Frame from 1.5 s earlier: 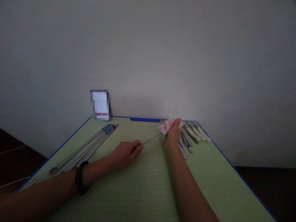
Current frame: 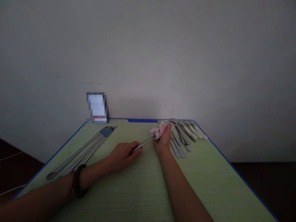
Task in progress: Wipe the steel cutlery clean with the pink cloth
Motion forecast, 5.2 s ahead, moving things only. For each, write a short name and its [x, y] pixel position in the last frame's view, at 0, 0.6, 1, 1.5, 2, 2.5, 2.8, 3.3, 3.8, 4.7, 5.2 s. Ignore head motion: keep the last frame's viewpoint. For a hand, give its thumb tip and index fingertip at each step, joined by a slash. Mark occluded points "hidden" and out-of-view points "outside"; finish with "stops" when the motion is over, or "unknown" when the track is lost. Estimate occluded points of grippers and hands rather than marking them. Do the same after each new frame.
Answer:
pink and white cloth: [160, 129] [154, 130] [158, 130] [147, 132] [144, 133] [145, 131] [147, 131] [156, 129] [149, 131] [170, 125] [169, 125]
steel table knife: [151, 139] [150, 138] [152, 136] [151, 129] [150, 128] [151, 127] [152, 130] [150, 137] [149, 135] [156, 138] [156, 138]
left hand: [141, 149]/[139, 152] [141, 146]/[136, 152] [139, 145]/[136, 149] [139, 146]/[138, 149] [140, 144]/[137, 150] [142, 140]/[137, 146] [143, 140]/[139, 148] [142, 144]/[137, 152] [139, 147]/[137, 149] [140, 152]/[137, 156] [139, 151]/[137, 157]
right hand: [170, 121]/[160, 126] [161, 121]/[153, 127] [165, 122]/[158, 125] [151, 120]/[148, 132] [149, 120]/[144, 134] [153, 120]/[142, 131] [156, 120]/[148, 131] [164, 122]/[153, 128] [155, 121]/[151, 128] [180, 113]/[172, 116] [178, 113]/[170, 123]

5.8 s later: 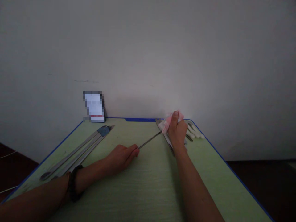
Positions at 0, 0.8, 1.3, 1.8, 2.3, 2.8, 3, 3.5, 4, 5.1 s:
pink and white cloth: [169, 123] [149, 127] [158, 125] [165, 121] [162, 121] [149, 122] [153, 121] [146, 120] [142, 131] [142, 133]
steel table knife: [154, 137] [149, 132] [152, 136] [153, 136] [152, 134] [153, 125] [158, 124] [152, 120] [147, 119] [146, 120]
left hand: [137, 150]/[134, 156] [137, 147]/[135, 152] [139, 148]/[138, 150] [139, 150]/[137, 152] [138, 150]/[136, 154] [138, 143]/[138, 145] [139, 143]/[140, 146] [136, 138]/[137, 141] [132, 132]/[132, 136] [125, 113]/[124, 120]
right hand: [176, 111]/[170, 116] [156, 116]/[149, 124] [165, 114]/[159, 121] [174, 109]/[166, 119] [172, 107]/[164, 114] [157, 111]/[150, 118] [162, 106]/[154, 116] [148, 108]/[145, 115] [142, 123]/[142, 129] [141, 123]/[140, 129]

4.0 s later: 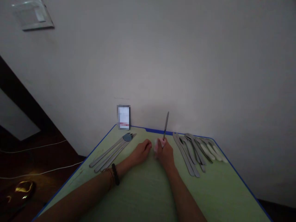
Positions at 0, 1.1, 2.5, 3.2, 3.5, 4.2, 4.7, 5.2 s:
pink and white cloth: [159, 146] [159, 145] [164, 136] [168, 138] [168, 135] [168, 134] [160, 137] [176, 135]
steel table knife: [164, 135] [163, 135] [150, 131] [152, 132] [148, 129] [148, 128] [152, 134] [159, 125]
left hand: [150, 145]/[150, 148] [146, 129]/[145, 134] [127, 106]/[127, 120] [134, 104]/[135, 123] [124, 105]/[126, 121] [122, 104]/[126, 121] [129, 109]/[135, 126] [148, 102]/[147, 112]
right hand: [160, 139]/[158, 143] [158, 138]/[157, 143] [158, 141]/[163, 144] [158, 143]/[165, 147] [161, 141]/[166, 142] [161, 138]/[166, 140] [156, 138]/[160, 142] [166, 137]/[176, 145]

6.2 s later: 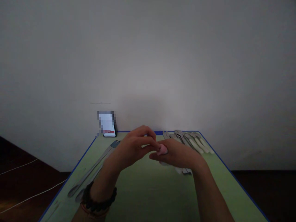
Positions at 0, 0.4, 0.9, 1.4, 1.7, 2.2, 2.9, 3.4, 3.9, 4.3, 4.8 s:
pink and white cloth: [163, 150] [162, 148] [157, 148] [147, 161] [147, 143] [147, 143] [147, 143] [147, 143] [147, 143] [147, 143] [150, 147]
steel table knife: [154, 145] [154, 141] [140, 134] [111, 137] [129, 150] [167, 156] [173, 157] [176, 151] [170, 159] stops
steel table knife: [104, 170] [104, 170] [104, 170] [104, 170] [104, 170] [104, 170] [104, 170] [104, 170] [104, 170] [104, 170] [120, 167]
left hand: [159, 146]/[161, 149] [149, 139]/[150, 139] [131, 114]/[135, 119] [96, 108]/[100, 110] [129, 115]/[130, 114] [164, 146]/[159, 132] [167, 153]/[160, 142] [168, 146]/[165, 138] [154, 149]/[159, 144] [124, 168]/[123, 155] [124, 178]/[126, 165]
right hand: [153, 156]/[160, 160] [153, 153]/[163, 156] [144, 150]/[155, 155] [137, 159]/[141, 153] [146, 153]/[144, 147] [169, 163]/[165, 156] [173, 167]/[172, 157] [170, 166]/[169, 153] [165, 167]/[165, 153] [147, 154]/[147, 140] [151, 151]/[151, 147]

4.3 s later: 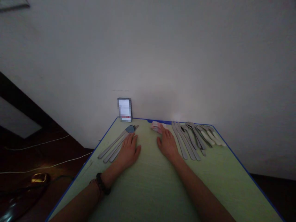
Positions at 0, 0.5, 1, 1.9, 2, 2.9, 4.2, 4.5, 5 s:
pink and white cloth: [158, 126] [164, 131] [174, 130] hidden hidden [177, 107] [173, 111] [167, 112] [186, 109]
steel table knife: [122, 146] [135, 145] [146, 144] [161, 120] [159, 119] [170, 117] [173, 115] [168, 116] [174, 125]
left hand: [140, 145]/[139, 136] [139, 152]/[141, 143] [147, 149]/[148, 147] [161, 119]/[159, 126] [159, 118]/[158, 125] [169, 120]/[166, 130] [165, 126]/[162, 135] [163, 125]/[162, 134] [162, 134]/[159, 145]
right hand: [160, 137]/[161, 126] [163, 135]/[164, 133] [172, 133]/[172, 134] unknown

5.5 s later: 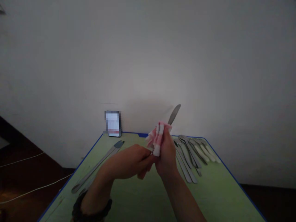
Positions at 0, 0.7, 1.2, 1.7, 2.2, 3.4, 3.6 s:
pink and white cloth: [158, 136] [158, 135] [162, 135] [161, 133] [161, 134] [167, 130] [179, 126]
steel table knife: [160, 134] [162, 131] [168, 130] [164, 132] [164, 133] [163, 139] [158, 141]
left hand: [156, 158]/[143, 174] [154, 145]/[150, 159] [155, 153]/[153, 165] [160, 153]/[157, 160] [160, 155]/[153, 169] [160, 147]/[152, 158] [149, 152]/[137, 162]
right hand: [168, 122]/[158, 125] [167, 123]/[151, 130] [166, 121]/[156, 132] [167, 120]/[154, 130] [173, 120]/[157, 129] [176, 119]/[165, 119] [187, 117]/[177, 115]

